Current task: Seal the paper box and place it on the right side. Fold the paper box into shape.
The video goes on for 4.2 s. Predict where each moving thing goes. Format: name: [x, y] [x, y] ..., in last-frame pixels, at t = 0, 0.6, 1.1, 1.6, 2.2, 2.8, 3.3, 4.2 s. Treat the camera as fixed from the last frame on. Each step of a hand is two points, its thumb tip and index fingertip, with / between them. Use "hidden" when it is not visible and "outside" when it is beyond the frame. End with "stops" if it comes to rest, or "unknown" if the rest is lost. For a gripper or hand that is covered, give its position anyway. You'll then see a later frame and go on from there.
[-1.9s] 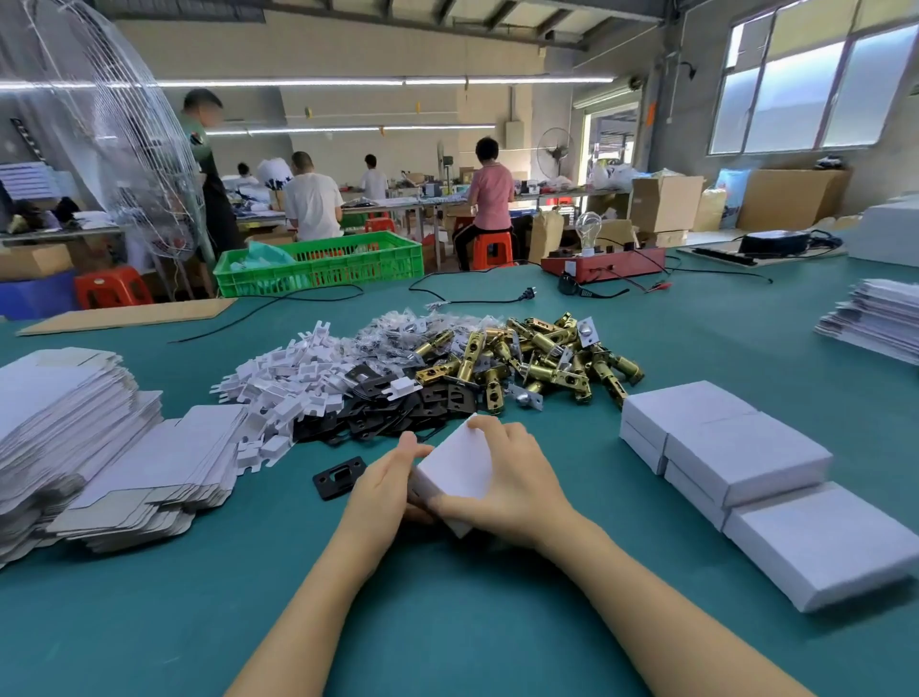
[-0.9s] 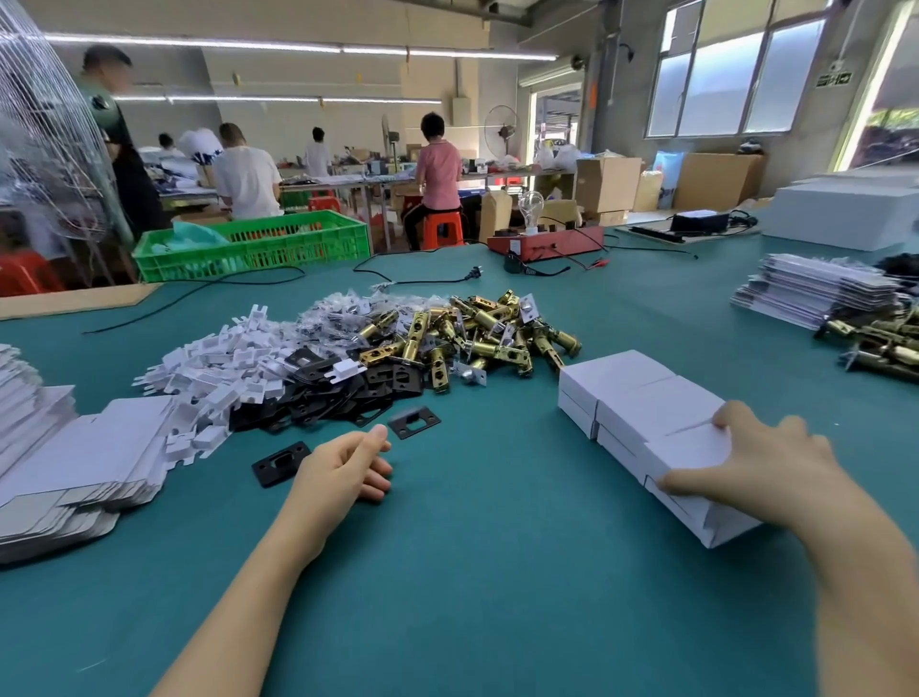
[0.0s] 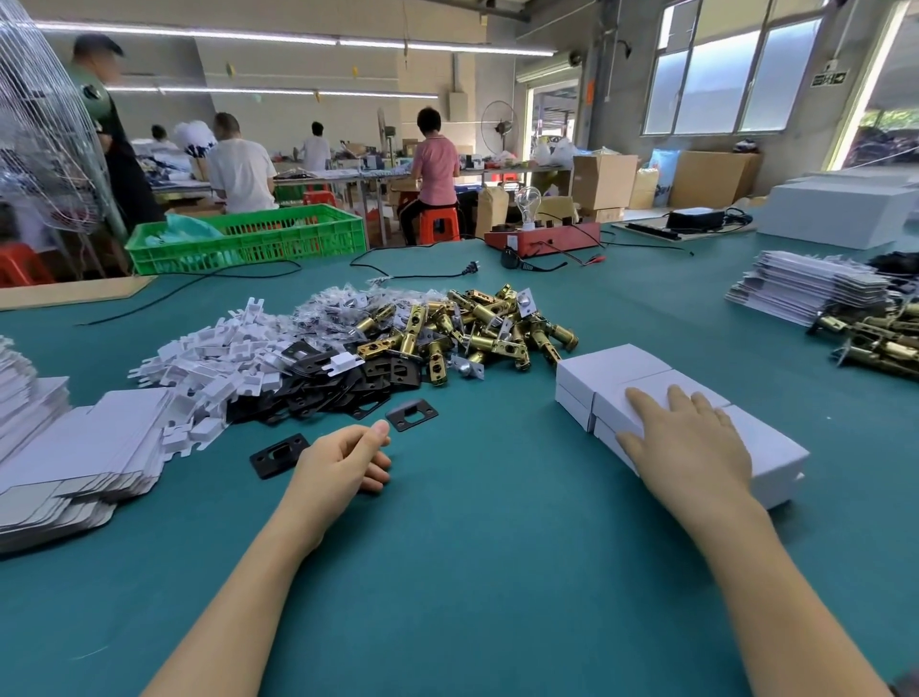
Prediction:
white folding paper box: [79, 447] [79, 447] [79, 447] [83, 446] [107, 389] [384, 409] [370, 397] [386, 386]
left hand: [379, 419]/[390, 446] [382, 425]/[392, 448] [354, 421]/[371, 422] [136, 468]/[89, 468] [76, 433]/[79, 447] [338, 424]/[342, 415] [340, 397]/[341, 415] [382, 409]/[344, 360]
right hand: [621, 419]/[631, 380] [516, 415]/[534, 415] [439, 416]/[454, 435] [435, 414]/[456, 436] [433, 415]/[451, 435] [435, 371]/[410, 380] [432, 371]/[447, 347] [402, 386]/[418, 371]

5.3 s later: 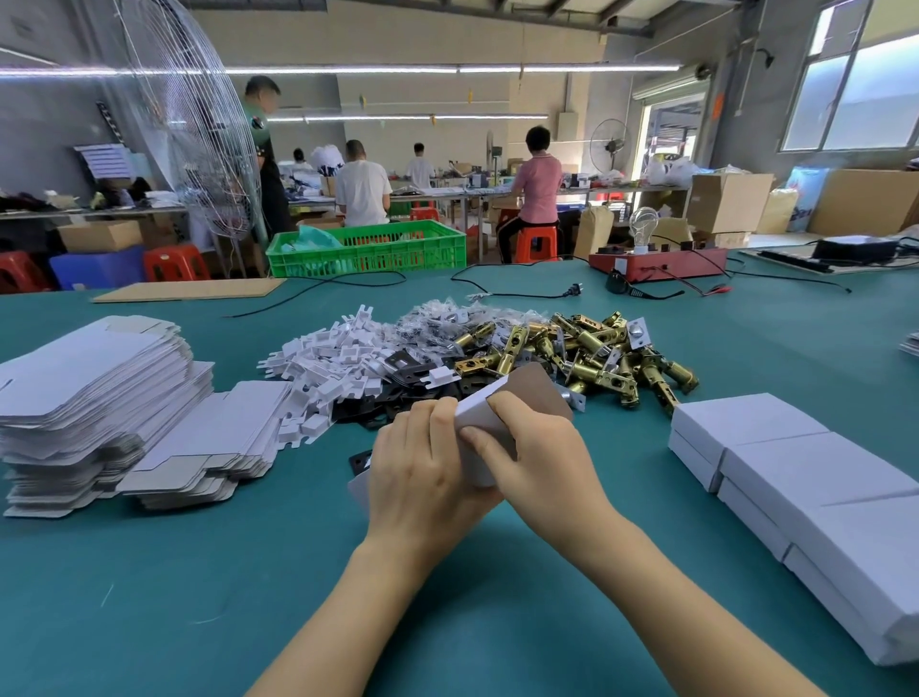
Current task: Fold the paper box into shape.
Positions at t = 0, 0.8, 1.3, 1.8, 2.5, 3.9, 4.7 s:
white folding paper box: [471, 428] [512, 431] [527, 434] [523, 433] [510, 444] [516, 457] [515, 460]
left hand: [492, 436]/[450, 395] [502, 416]/[489, 379] [499, 424]/[507, 390] [507, 424]/[494, 356] [468, 373]/[477, 380] [496, 367]/[503, 363] [490, 373]/[509, 364]
right hand: [463, 425]/[496, 436] [522, 378]/[514, 384] [568, 375]/[548, 397] [571, 371]/[503, 370] [548, 361]/[497, 368] [551, 373]/[519, 376] [546, 373]/[531, 363]

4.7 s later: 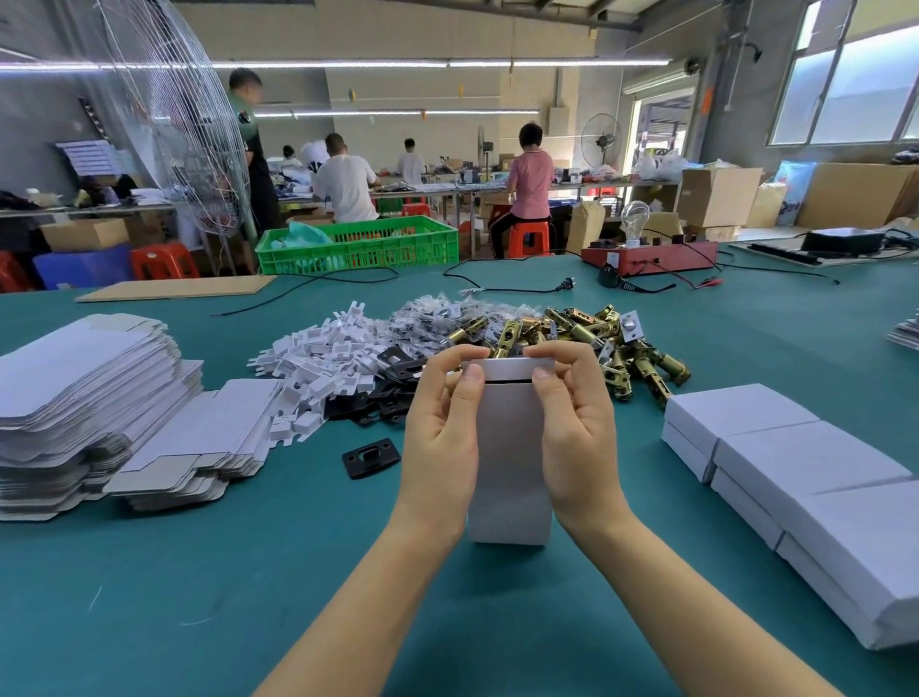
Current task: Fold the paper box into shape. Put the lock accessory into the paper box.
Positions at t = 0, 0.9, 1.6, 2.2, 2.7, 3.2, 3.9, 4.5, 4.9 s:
white folding paper box: [508, 453] [511, 455] [507, 456] [510, 459] [511, 460] [450, 393] [477, 434] [469, 443] [467, 442]
left hand: [482, 366]/[502, 357] [498, 369]/[512, 352] [488, 368]/[501, 366] [496, 375]/[504, 377] [514, 398]/[510, 384] [413, 363]/[384, 345] [467, 433]/[468, 413] [494, 461]/[472, 416] [496, 458]/[463, 415]
right hand: [538, 366]/[524, 356] [541, 371]/[530, 364] [529, 372]/[523, 369] [529, 369]/[523, 373] [535, 372]/[527, 369] [508, 369]/[500, 384] [490, 421]/[488, 385] [483, 419]/[473, 389] [518, 393]/[507, 400]

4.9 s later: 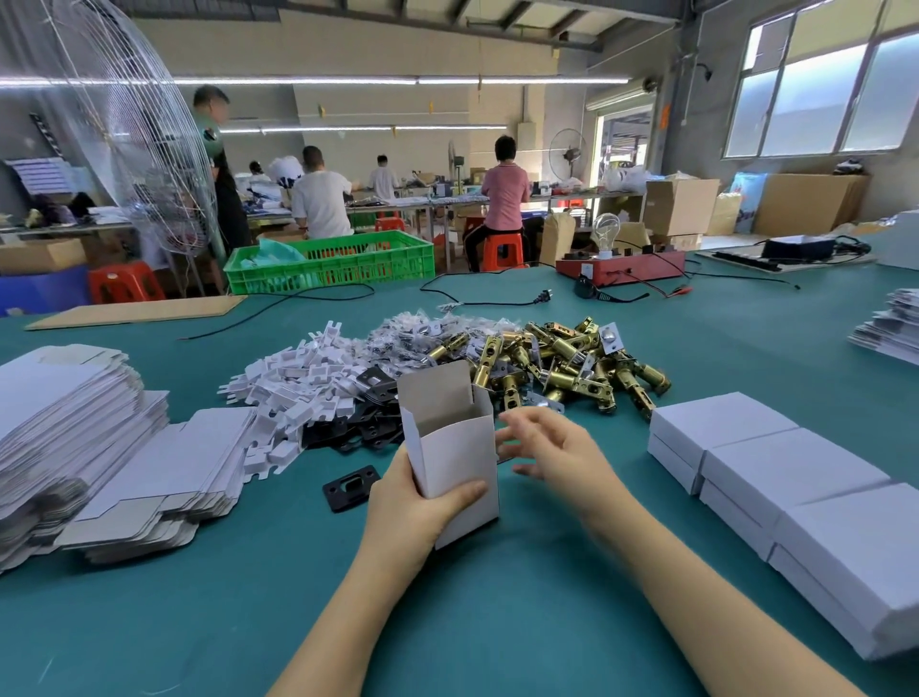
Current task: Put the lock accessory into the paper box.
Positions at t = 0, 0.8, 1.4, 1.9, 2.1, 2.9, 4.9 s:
brass tubular door latch: [577, 384] [577, 384] [563, 392] [533, 301] [468, 362] [476, 386] hidden
right hand: [506, 415]/[495, 421] [596, 404]/[587, 384] [582, 391]/[580, 385] [569, 276]/[576, 278] [488, 313]/[505, 305] [473, 370]/[495, 356] [309, 440]/[286, 406]

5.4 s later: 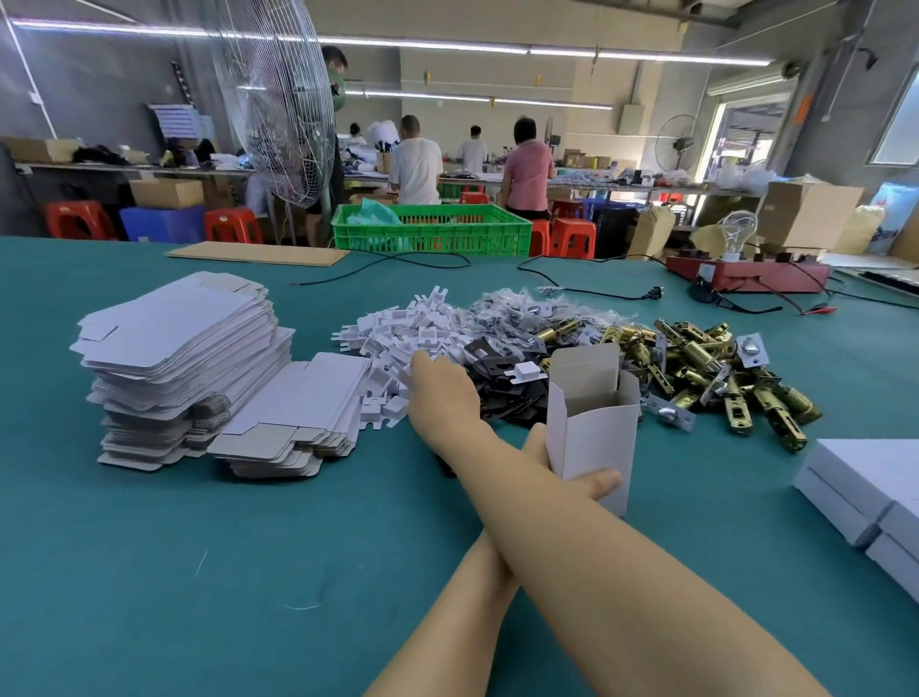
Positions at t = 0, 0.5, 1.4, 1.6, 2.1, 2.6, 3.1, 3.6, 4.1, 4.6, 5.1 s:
white folding paper box: hidden [602, 452] [603, 463] [603, 464] [601, 460] [536, 427] [562, 429] [560, 430] [560, 427] [593, 456] [599, 457]
small white plastic insert: [419, 359] [577, 303] [598, 422] [601, 426] hidden hidden hidden hidden hidden hidden hidden
black strike plate: [657, 453] [657, 453] [657, 453] [657, 453] [657, 453] [657, 453] [615, 449] [657, 408] [687, 402] [747, 368] [742, 351]
right hand: [429, 386]/[421, 370] [609, 283]/[579, 276] [605, 409]/[586, 411] [603, 411]/[584, 404] [632, 377]/[613, 371] [654, 398]/[648, 396] [609, 445]/[597, 428] [635, 403]/[628, 398] [678, 395]/[650, 393] [702, 353]/[705, 354] [699, 343]/[702, 316]

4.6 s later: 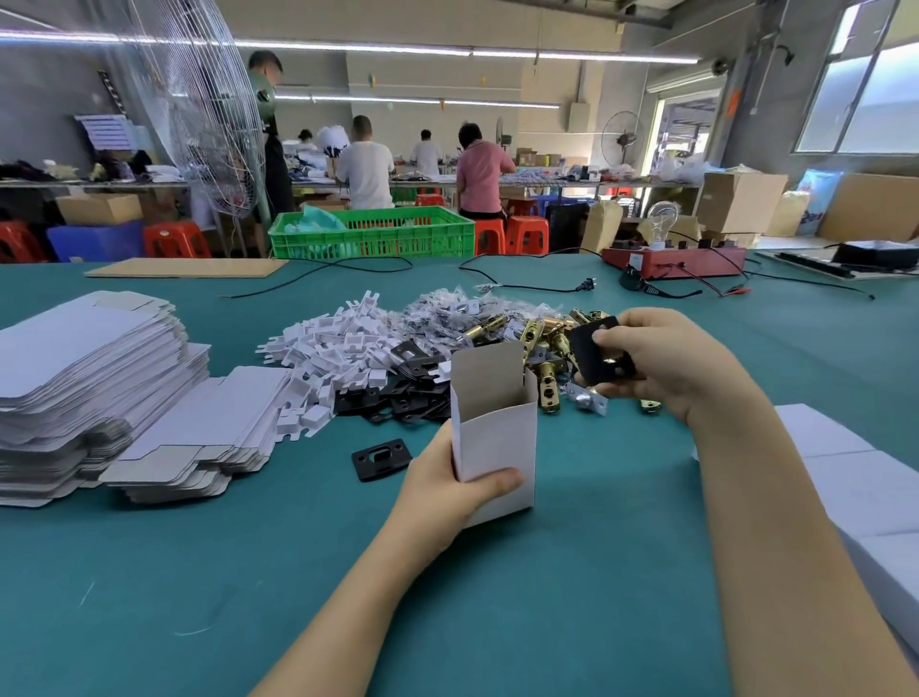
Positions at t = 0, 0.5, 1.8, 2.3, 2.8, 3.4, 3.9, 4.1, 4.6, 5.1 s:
white folding paper box: [495, 447] [498, 447] [500, 448] [456, 423] [463, 424] [428, 417] [423, 417] [425, 416] [429, 416] [466, 431]
black strike plate: [602, 351] [567, 336] hidden hidden hidden hidden hidden hidden hidden hidden
small clear bag of screws: hidden hidden hidden hidden hidden hidden hidden hidden [485, 313] [554, 356]
left hand: [514, 474]/[496, 423] [522, 475]/[502, 420] [523, 477]/[508, 420] [483, 441]/[464, 419] [488, 444]/[468, 414] [458, 427]/[433, 416] [457, 426]/[432, 415] [458, 426]/[433, 413] [459, 427]/[435, 416] [494, 446]/[475, 419]
right hand: [591, 339]/[593, 340] [575, 331]/[574, 304] [497, 367]/[489, 368] [599, 344]/[595, 360] [606, 374]/[591, 371] [505, 351]/[496, 345] [452, 350]/[448, 345] [445, 356]/[447, 350] [489, 317]/[496, 307] [570, 346]/[571, 335]

